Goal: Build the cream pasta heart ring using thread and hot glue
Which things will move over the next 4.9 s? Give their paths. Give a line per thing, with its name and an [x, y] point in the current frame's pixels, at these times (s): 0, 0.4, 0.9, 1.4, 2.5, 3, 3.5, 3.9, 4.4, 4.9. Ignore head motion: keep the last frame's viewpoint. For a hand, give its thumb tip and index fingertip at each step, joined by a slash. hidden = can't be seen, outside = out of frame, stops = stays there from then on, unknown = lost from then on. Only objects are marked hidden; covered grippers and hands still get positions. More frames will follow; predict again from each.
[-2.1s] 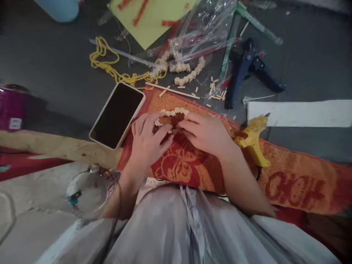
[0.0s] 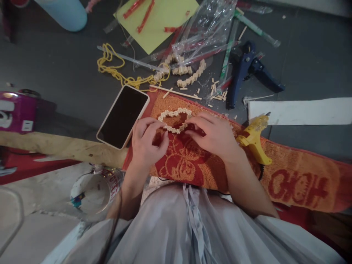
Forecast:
cream pasta heart ring: [175, 120] [176, 120] [176, 120] [176, 120] [176, 124] [176, 124] [177, 123] [196, 119] [225, 105] [225, 100]
left hand: [164, 133]/[166, 125] [171, 137]/[174, 129] [170, 133]/[174, 130] [169, 132]/[172, 128] [171, 138]/[172, 133] [172, 137]/[164, 116] [175, 137]/[165, 114] [188, 138]/[183, 109] [210, 100]/[203, 82] [208, 87]/[201, 91]
right hand: [188, 130]/[185, 123] [190, 125]/[192, 103] [188, 125]/[186, 109] [187, 125]/[186, 110] [184, 132]/[186, 116] [184, 132]/[186, 116] [187, 130]/[189, 112] [207, 128]/[211, 108] [231, 120]/[241, 96] [242, 110]/[244, 90]

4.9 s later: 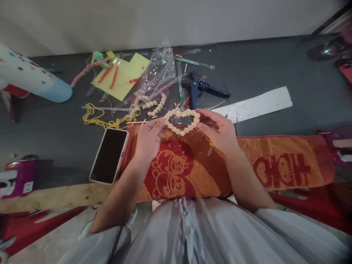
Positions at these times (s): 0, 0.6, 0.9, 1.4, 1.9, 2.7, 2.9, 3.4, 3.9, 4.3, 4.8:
cream pasta heart ring: [182, 122] [178, 116] [175, 114] [170, 114] stops
left hand: [165, 118]/[163, 121] [165, 125]/[159, 117] [168, 129]/[157, 111] [170, 129]/[153, 109] stops
right hand: [197, 125]/[194, 111] [194, 117]/[191, 107] [191, 116]/[189, 108] [182, 122]/[187, 108] [178, 123]/[183, 111] [176, 122]/[179, 113] stops

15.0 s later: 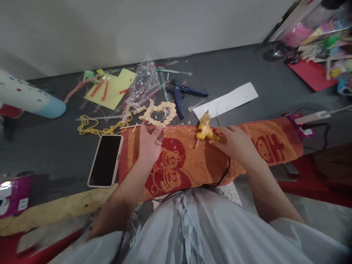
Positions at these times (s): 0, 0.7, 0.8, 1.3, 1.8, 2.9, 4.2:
yellow hot glue gun: [206, 130] [224, 123] [229, 119] [213, 129] [199, 134] stops
left hand: [163, 126]/[149, 117] [164, 127]/[151, 118] [163, 127]/[150, 117] [160, 126]/[146, 117] [159, 127]/[141, 116] [160, 128]/[141, 115] [160, 129]/[138, 114]
right hand: [211, 140]/[214, 129] [222, 130]/[220, 132] [230, 126]/[226, 130] [215, 136]/[202, 141] [199, 141]/[195, 153] [195, 145]/[194, 154] [195, 145]/[195, 150]

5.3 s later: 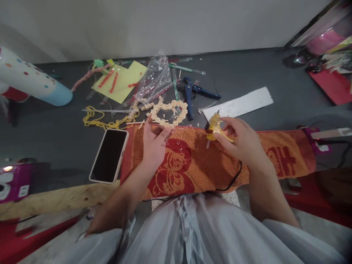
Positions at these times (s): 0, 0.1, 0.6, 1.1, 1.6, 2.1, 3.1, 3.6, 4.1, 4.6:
right hand: [212, 135]/[215, 122] [201, 129]/[202, 120] [179, 116]/[191, 125] [178, 114]/[188, 125] [177, 115]/[187, 125] [176, 115]/[185, 125] [178, 114]/[181, 124] [179, 112]/[188, 125] [178, 113]/[180, 122] [178, 116]/[181, 120]

